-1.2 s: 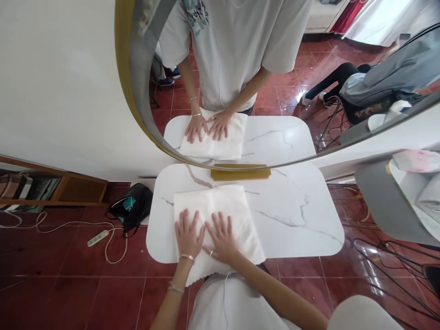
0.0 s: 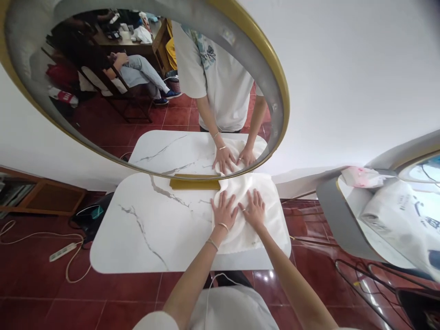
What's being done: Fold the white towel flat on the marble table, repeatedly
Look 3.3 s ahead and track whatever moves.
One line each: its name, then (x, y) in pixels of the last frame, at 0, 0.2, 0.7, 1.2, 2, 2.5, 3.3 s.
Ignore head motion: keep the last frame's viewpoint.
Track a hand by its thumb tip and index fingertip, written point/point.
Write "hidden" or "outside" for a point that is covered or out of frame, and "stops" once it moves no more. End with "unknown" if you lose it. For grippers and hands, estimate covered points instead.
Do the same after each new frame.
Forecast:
white towel: (249, 213) (241, 232) (230, 245) (169, 182) (153, 98) (155, 88) (243, 157)
left hand: (236, 208)/(235, 197) (221, 215)/(216, 206) (210, 203)/(212, 196) (17, 88)/(0, 55) outside/(81, 2) (79, 9)/outside unknown
right hand: (240, 204)/(248, 192) (232, 222)/(235, 207) (233, 211)/(233, 194) (249, 159)/(252, 150) outside (117, 39)/outside (255, 159)/(266, 147)

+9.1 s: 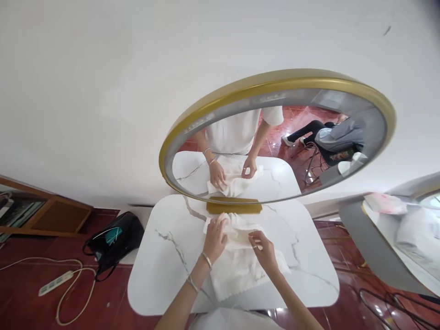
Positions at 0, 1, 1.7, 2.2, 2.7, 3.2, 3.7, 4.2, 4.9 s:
white towel: (242, 255) (242, 259) (243, 259) (270, 261) (300, 242) (341, 283) (274, 254) (283, 241) (282, 226)
left hand: (224, 233)/(230, 222) (255, 231)/(255, 233) (260, 229)/(261, 231) (239, 238)/(234, 236) (244, 217)/(239, 218) (263, 229)/(271, 241) (256, 226)/(256, 214) (265, 213)/(259, 202) (278, 201)/(272, 194)
right hand: (251, 237)/(250, 239) (255, 234)/(253, 230) (260, 226)/(258, 227) (312, 234)/(304, 234) (393, 252)/(390, 247) outside (283, 230)/(282, 218) (271, 215)/(264, 204) (282, 202)/(283, 193)

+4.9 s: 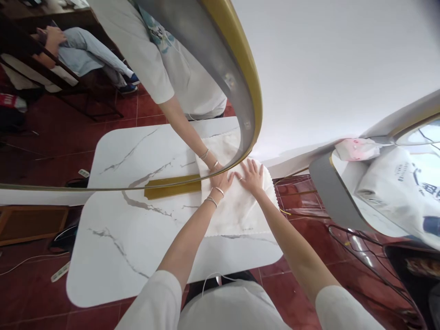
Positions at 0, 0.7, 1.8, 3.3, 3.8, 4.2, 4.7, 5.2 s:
white towel: (237, 198) (238, 241) (240, 228) (170, 242) (142, 227) (128, 226) (120, 282) (142, 235)
left hand: (232, 172)/(228, 165) (242, 221)/(245, 204) (245, 271)/(249, 246) (168, 210)/(161, 197) (136, 197)/(132, 187) (113, 205)/(105, 197) (105, 278)/(80, 274) (131, 216)/(122, 205)
right hand: (237, 172)/(240, 162) (251, 235)/(254, 218) (253, 246)/(264, 232) (174, 213)/(171, 197) (141, 204)/(142, 191) (122, 207)/(120, 193) (125, 311)/(110, 282) (141, 226)/(135, 213)

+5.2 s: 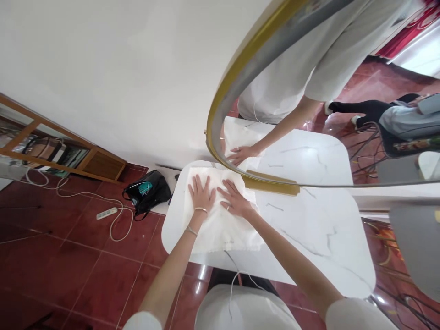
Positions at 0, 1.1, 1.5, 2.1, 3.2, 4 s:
white towel: (221, 211) (284, 240) (237, 242) (308, 259) (321, 287) (366, 289)
left hand: (214, 190)/(208, 178) (272, 227)/(274, 211) (223, 238)/(221, 224) (282, 233)/(274, 218) (321, 244)/(321, 246) (304, 236)/(289, 238)
right hand: (222, 202)/(218, 189) (287, 233)/(284, 221) (234, 264)/(233, 236) (309, 288)/(305, 262) (341, 261)/(332, 254) outside/(432, 272)

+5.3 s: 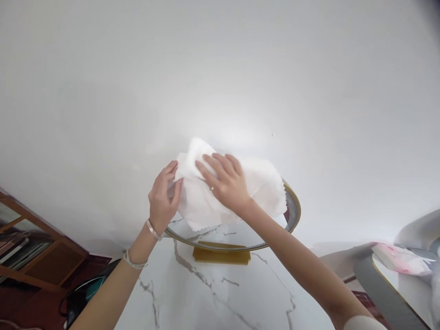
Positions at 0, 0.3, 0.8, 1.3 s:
white towel: (230, 186) (229, 186) (269, 200) (261, 239)
left hand: (183, 182)/(183, 170) (204, 176)/(200, 158) (293, 191)/(304, 190) (253, 241)/(258, 252)
right hand: (207, 176)/(199, 164) (216, 180)/(213, 164) (290, 206)/(300, 197) (267, 245)/(268, 241)

